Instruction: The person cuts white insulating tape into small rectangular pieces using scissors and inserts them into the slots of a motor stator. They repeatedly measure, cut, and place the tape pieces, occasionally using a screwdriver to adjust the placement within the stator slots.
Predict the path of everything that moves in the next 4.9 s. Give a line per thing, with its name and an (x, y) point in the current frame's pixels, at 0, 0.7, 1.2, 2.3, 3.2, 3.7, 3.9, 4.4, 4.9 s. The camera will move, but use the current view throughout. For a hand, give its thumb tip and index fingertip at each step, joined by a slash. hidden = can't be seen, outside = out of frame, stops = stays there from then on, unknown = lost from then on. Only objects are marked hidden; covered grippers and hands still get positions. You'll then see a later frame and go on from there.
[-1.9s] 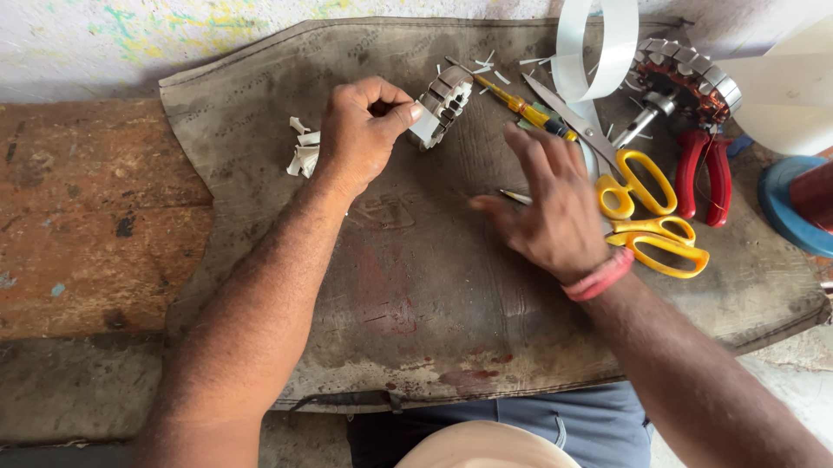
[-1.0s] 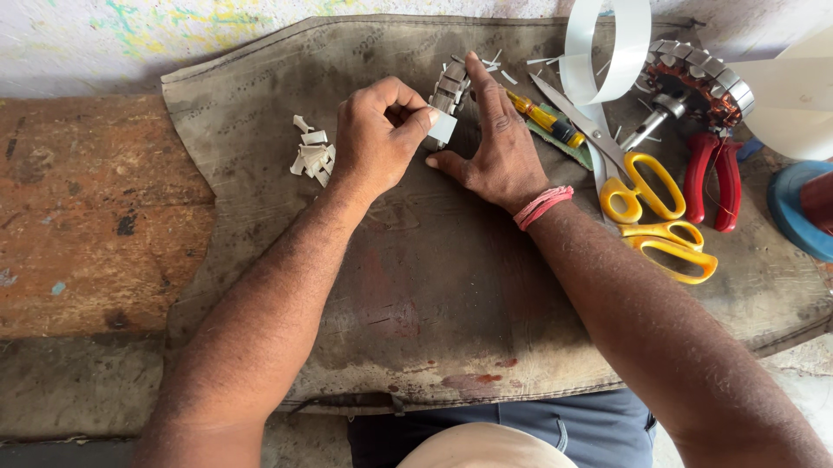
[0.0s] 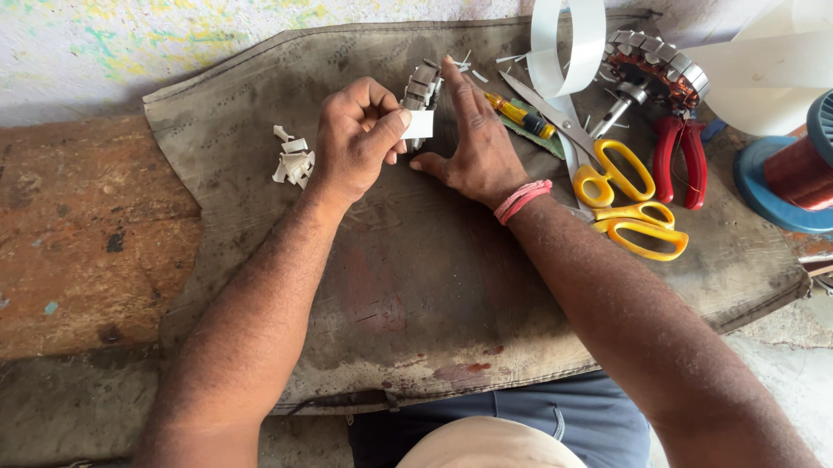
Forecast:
small white insulating tape piece: (416, 125) (433, 127) (442, 24) (434, 23) (433, 26) (432, 26) (424, 30) (514, 165) (513, 169)
large yellow-handled scissors: (582, 140) (579, 137) (514, 137) (495, 138) (492, 140) (491, 141) (512, 122) (567, 130) (578, 136)
left hand: (404, 111)/(395, 119) (419, 121)/(417, 101) (445, 21)/(445, 11) (439, 20)/(439, 14) (440, 21)/(439, 18) (439, 21)/(435, 10) (446, 30)/(426, 41) (528, 173)/(520, 160) (510, 163)/(516, 153)
right hand: (412, 168)/(451, 53) (599, 179)/(603, 148) (553, 187)/(538, 110) (518, 217)/(504, 156) (520, 218)/(501, 159) (512, 219)/(500, 161) (530, 196)/(527, 144) (578, 178)/(588, 152) (578, 163)/(581, 162)

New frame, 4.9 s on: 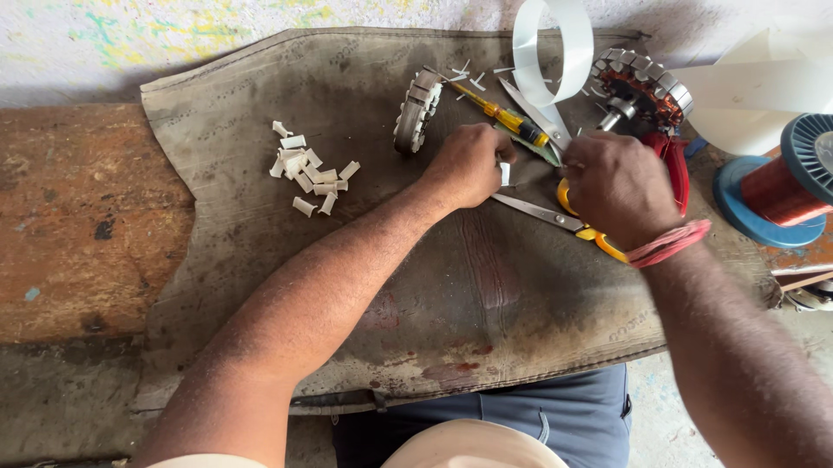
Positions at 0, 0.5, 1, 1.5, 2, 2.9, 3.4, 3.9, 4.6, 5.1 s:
yellow-handled scissors with narrow pointed blades: (571, 225) (571, 225) (571, 225) (571, 225) (571, 225) (571, 225) (571, 225) (584, 219) (603, 207) (596, 197)
left hand: (501, 167)/(507, 158) (491, 161)/(499, 130) (487, 168)/(487, 161) (480, 169)/(485, 167) (482, 170)/(486, 168) (473, 176)/(485, 175) (474, 180)/(482, 178) (496, 182)/(485, 180) stops
right hand: (567, 167)/(569, 167) (513, 167)/(503, 158) (509, 171)/(508, 163) (508, 173)/(507, 171) (508, 173)/(507, 173) (527, 182)/(508, 175) (530, 190)/(512, 176) (564, 211)/(551, 196) (529, 167)/(543, 170) (514, 168)/(528, 170)

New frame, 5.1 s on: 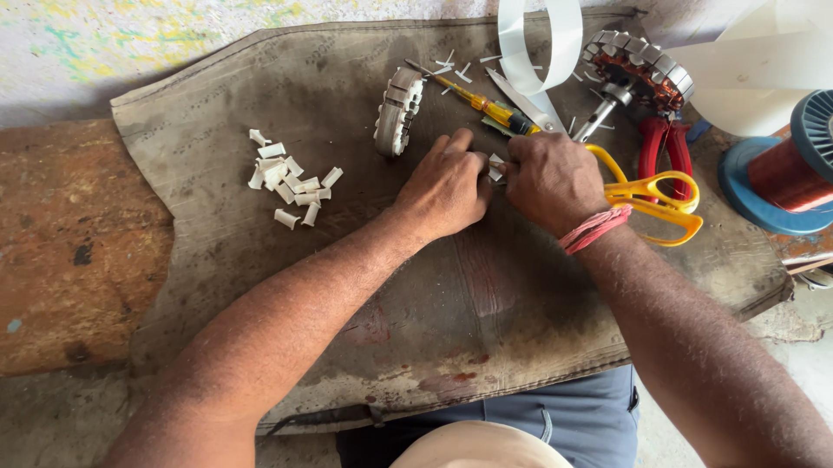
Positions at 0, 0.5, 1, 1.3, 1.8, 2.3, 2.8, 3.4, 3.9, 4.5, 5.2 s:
large yellow-handled scissors: (560, 133) (560, 133) (560, 133) (560, 133) (560, 133) (560, 133) (560, 133) (560, 133) (560, 133) (560, 133) (570, 150)
yellow-handled scissors with narrow pointed blades: (594, 191) (588, 200) (588, 201) (593, 196) (589, 200) (587, 204) (591, 200) (574, 210) (574, 215) (578, 217) (556, 226)
left hand: (482, 186)/(479, 175) (489, 183)/(475, 175) (494, 185)/(478, 175) (494, 186)/(479, 174) (490, 184)/(477, 176) (480, 182)/(476, 175) (505, 181)/(481, 161) (463, 180)/(492, 131) (467, 190)/(489, 132) (468, 190)/(487, 152) (476, 169)/(491, 144)
right hand: (504, 166)/(519, 167) (510, 172)/(517, 169) (513, 159)/(528, 163) (509, 168)/(523, 169) (504, 166)/(517, 166) (509, 168)/(520, 166) (526, 156)/(534, 151) (510, 184)/(500, 170) (509, 191)/(500, 175) (509, 199)/(499, 181) (574, 182)/(584, 163)

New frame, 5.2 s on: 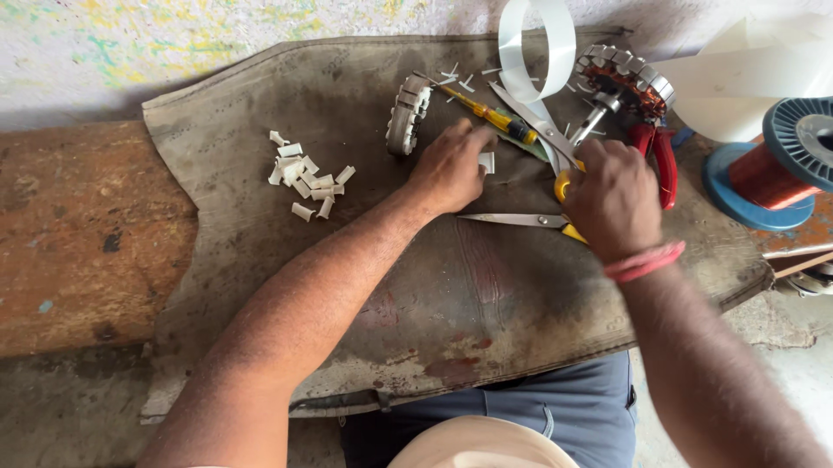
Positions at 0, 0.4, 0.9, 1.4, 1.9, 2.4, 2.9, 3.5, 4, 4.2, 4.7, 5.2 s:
small white insulating tape piece: (485, 162) (479, 109) (459, 90) (452, 55) (452, 33) (448, 31) (446, 30) (447, 29) (443, 29) (443, 30) (441, 29) (460, 52)
large yellow-handled scissors: (561, 146) (563, 128) (521, 116) (496, 124) (489, 125) (487, 129) (485, 127) (486, 127) (486, 125) (486, 126) (492, 123) (542, 115)
long curled white insulating strip: (536, 58) (540, 49) (525, 59) (508, 49) (503, 50) (503, 50) (503, 50) (503, 50) (503, 50) (503, 50) (503, 50) (518, 54)
left hand: (476, 166)/(489, 142) (480, 109)/(478, 101) (463, 92)/(463, 70) (461, 58)/(460, 42) (454, 32)/(454, 20) (448, 28)/(448, 18) (447, 27)/(447, 18) (449, 25)/(449, 19) (446, 26)/(444, 20) (446, 27)/(444, 21) (446, 27)/(438, 24) (472, 57)/(442, 66)
right hand: (565, 176)/(574, 158) (570, 164)/(583, 127) (529, 176)/(519, 119) (514, 195)/(498, 138) (505, 198)/(492, 139) (504, 204)/(490, 143) (504, 208)/(490, 142) (510, 204)/(490, 147) (515, 203)/(492, 146) (518, 199)/(493, 147) (510, 200)/(500, 146) (545, 163)/(563, 141)

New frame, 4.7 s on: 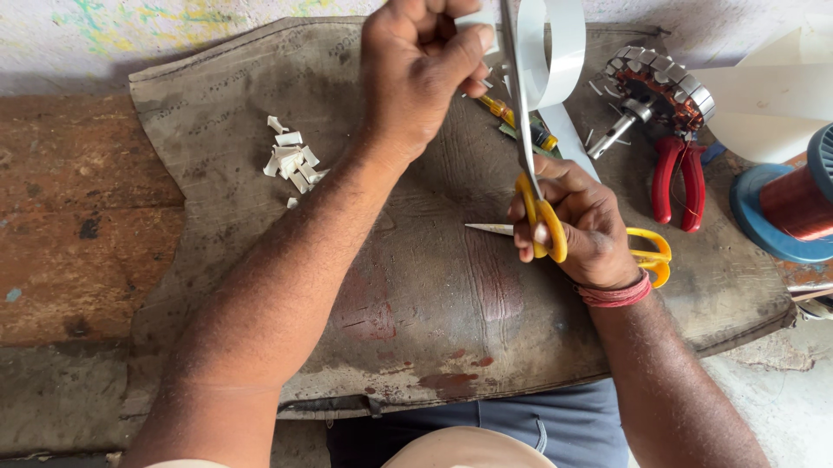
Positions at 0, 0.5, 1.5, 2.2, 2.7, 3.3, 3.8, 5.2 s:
small white insulating tape piece: (476, 31) (495, 58) (479, 51) (478, 74) (478, 72) (474, 75) (448, 142) hidden
large yellow-handled scissors: (525, 146) (579, 135) (568, 140) stops
long curled white insulating strip: (545, 64) (560, 65) (562, 52) stops
left hand: (482, 29)/(473, 24) (508, 66)/(473, 73) (463, 43)/(464, 34) (457, 63)/(462, 59) (459, 62)/(462, 62) (463, 72)/(461, 69) (452, 82)/(414, 44) (429, 66)/(426, 88)
right hand: (534, 228)/(527, 165) (573, 184)/(596, 162) (494, 50)/(497, 47) (477, 96)/(490, 67) (464, 88)/(486, 62) (469, 90)/(486, 74) (450, 152)/(457, 137) (429, 150)/(432, 140)

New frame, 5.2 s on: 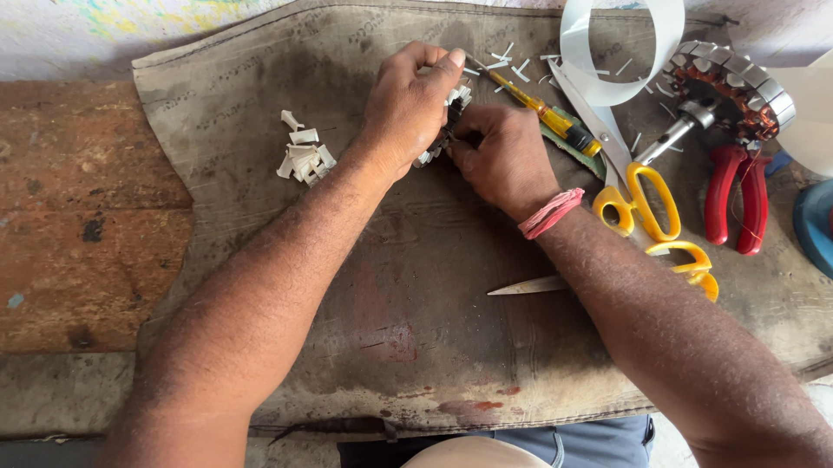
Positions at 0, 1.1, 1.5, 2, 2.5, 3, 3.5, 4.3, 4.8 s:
left hand: (459, 52)/(455, 76) (446, 43)/(443, 71) (449, 45)/(448, 67) (455, 48)/(450, 73) (465, 66)/(454, 63) (463, 67)/(439, 78) (460, 64)/(447, 76) (463, 64)/(446, 76) (463, 64)/(437, 80)
right hand: (455, 149)/(458, 137) (444, 150)/(464, 128) (468, 145)/(498, 124) (460, 133)/(497, 116) (471, 138)/(494, 95) (457, 146)/(478, 89) (452, 141)/(479, 95) (458, 136)/(482, 92) (461, 134)/(480, 89)

